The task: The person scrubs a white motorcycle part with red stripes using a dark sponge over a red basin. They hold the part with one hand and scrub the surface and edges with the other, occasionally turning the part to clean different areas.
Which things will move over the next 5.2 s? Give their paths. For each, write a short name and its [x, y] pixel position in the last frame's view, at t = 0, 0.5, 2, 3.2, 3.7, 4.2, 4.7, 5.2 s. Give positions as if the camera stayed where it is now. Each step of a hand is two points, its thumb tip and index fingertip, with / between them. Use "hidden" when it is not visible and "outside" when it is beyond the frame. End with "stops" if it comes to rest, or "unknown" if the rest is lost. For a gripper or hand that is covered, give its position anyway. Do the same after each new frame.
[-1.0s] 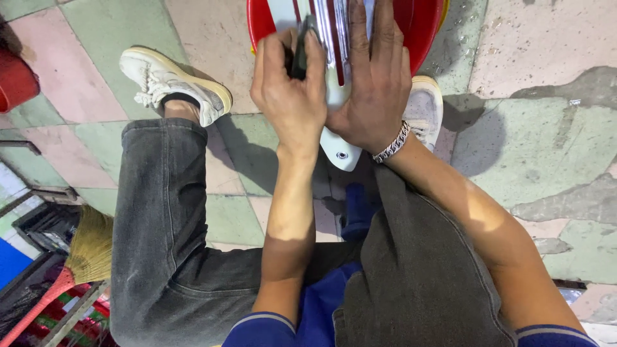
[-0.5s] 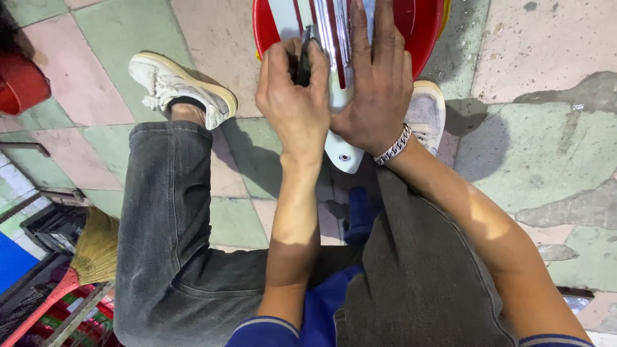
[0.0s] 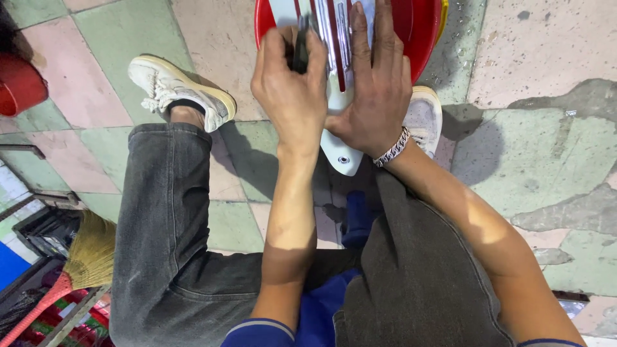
dark sanding sponge: [302, 46] [303, 55] [287, 82] [305, 71] [301, 58] [303, 70] [264, 42] [296, 76]
left hand: [311, 36]/[302, 42] [312, 41]/[305, 53] [294, 74]/[270, 60] [314, 53]/[298, 54] [310, 42]/[296, 47] [311, 53]/[296, 56] [271, 29]/[261, 33] [297, 58]/[290, 52]

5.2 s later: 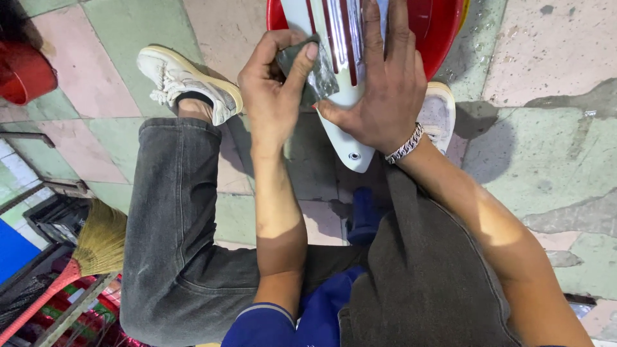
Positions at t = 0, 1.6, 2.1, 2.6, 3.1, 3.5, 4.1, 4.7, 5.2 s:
white motorcycle part with red stripes: [347, 52] [395, 69] [392, 60] [389, 52] [386, 43] [385, 40] [386, 44] stops
dark sanding sponge: [308, 70] [361, 78] [345, 65] [343, 79] [351, 73] [347, 60] [349, 61] [347, 52] [349, 58]
left hand: [310, 51]/[303, 45] [384, 81]/[370, 26] [384, 95]/[356, 67] [356, 98]/[361, 80] [348, 98]/[369, 80] [356, 78]/[368, 72] [364, 76]/[367, 74] [358, 84]/[368, 73] [359, 84]/[369, 77]

